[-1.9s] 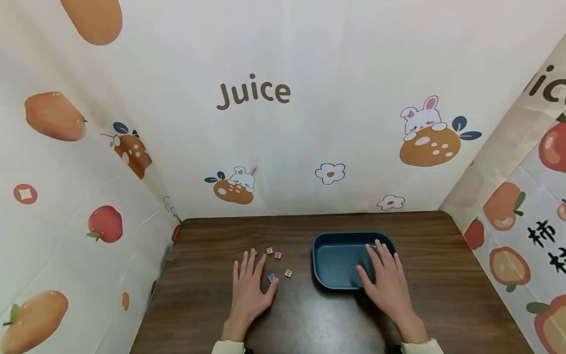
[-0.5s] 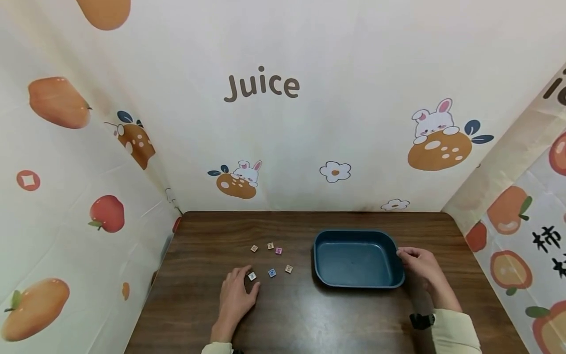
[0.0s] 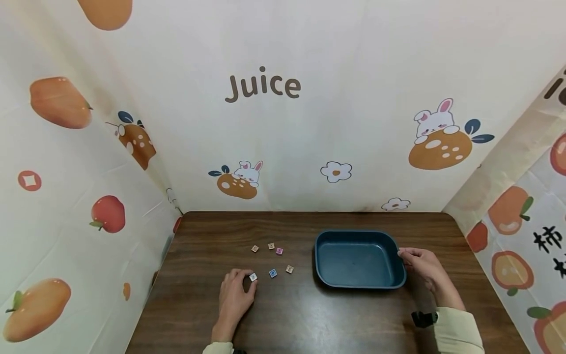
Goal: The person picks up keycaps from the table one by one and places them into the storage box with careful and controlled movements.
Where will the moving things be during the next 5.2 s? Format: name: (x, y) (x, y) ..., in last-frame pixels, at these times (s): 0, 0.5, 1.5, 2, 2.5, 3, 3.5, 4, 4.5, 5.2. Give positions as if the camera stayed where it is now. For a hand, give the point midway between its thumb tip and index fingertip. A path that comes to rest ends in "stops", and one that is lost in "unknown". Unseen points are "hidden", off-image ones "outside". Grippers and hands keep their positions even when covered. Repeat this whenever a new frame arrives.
white keycap: (253, 277) (253, 277) (272, 261) (285, 258) (297, 255) (310, 251) (322, 252) (326, 253) (336, 257) (338, 258)
left hand: (254, 281) (254, 281) (273, 264) (286, 261) (299, 259) (313, 255) (324, 255) (329, 256) (339, 261) (341, 262)

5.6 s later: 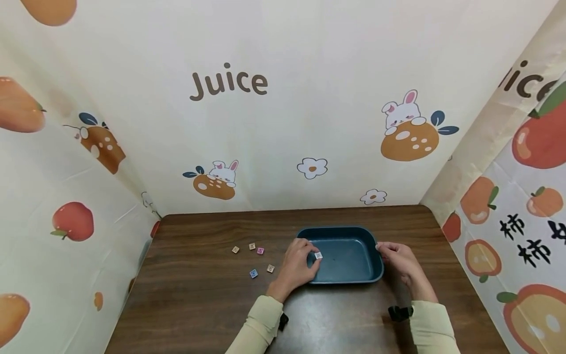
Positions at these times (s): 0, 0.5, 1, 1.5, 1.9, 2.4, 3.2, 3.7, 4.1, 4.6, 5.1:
blue keycap: (254, 273) (254, 273) (254, 273) (254, 273) (254, 273) (254, 273) (254, 272) (252, 271) (251, 270) (254, 267) (259, 262)
left hand: (321, 259) (318, 257) (290, 256) (266, 259) (257, 265) (254, 272) (252, 275) (251, 275) (251, 275) (254, 271) (259, 266)

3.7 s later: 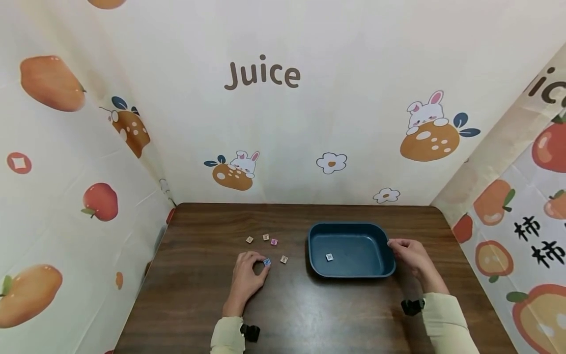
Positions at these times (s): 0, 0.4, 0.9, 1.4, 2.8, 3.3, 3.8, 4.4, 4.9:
blue keycap: (266, 262) (266, 261) (269, 257) (275, 253) (296, 244) (301, 244) (309, 245) (319, 248) (325, 248)
left hand: (266, 265) (266, 265) (270, 261) (276, 257) (296, 249) (301, 249) (310, 249) (320, 254) (326, 253)

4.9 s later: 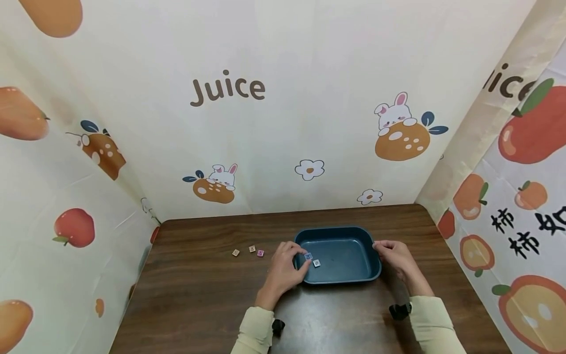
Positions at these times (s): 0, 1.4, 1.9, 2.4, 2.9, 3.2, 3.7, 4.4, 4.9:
blue keycap: (308, 256) (321, 261) (322, 260) (327, 273) stops
left hand: (310, 260) (322, 265) (323, 264) (324, 264) (314, 260) (301, 258) (286, 262) (273, 266) (273, 269)

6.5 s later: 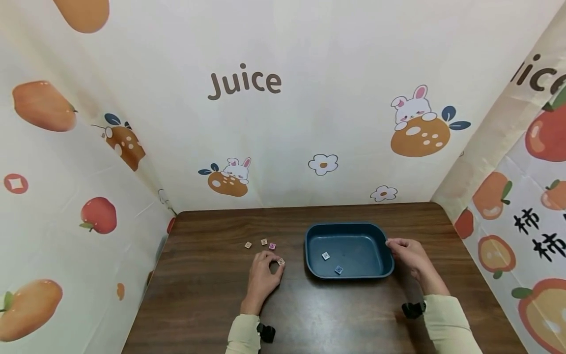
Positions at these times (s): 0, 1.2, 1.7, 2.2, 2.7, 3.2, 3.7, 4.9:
beige keycap: (280, 262) (284, 256) (287, 253) (292, 247) (299, 247) (305, 245) (313, 247) (331, 250)
left hand: (282, 265) (285, 261) (288, 256) (294, 250) (301, 250) (308, 251) (315, 251) (333, 255)

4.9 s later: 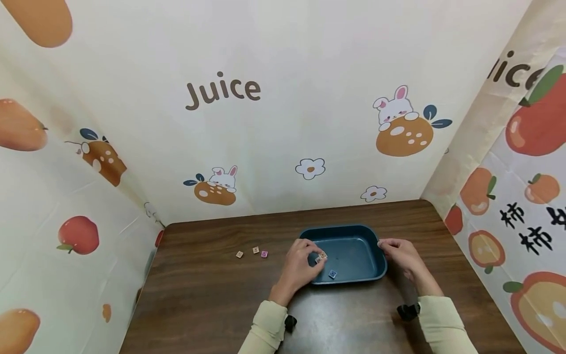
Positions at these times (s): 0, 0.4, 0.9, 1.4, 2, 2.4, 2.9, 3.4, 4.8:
beige keycap: (323, 255) (322, 256) (322, 257) (323, 257) (327, 268) stops
left hand: (324, 260) (324, 261) (324, 260) (324, 261) (307, 255) (277, 251) (260, 250) (249, 252) (236, 259)

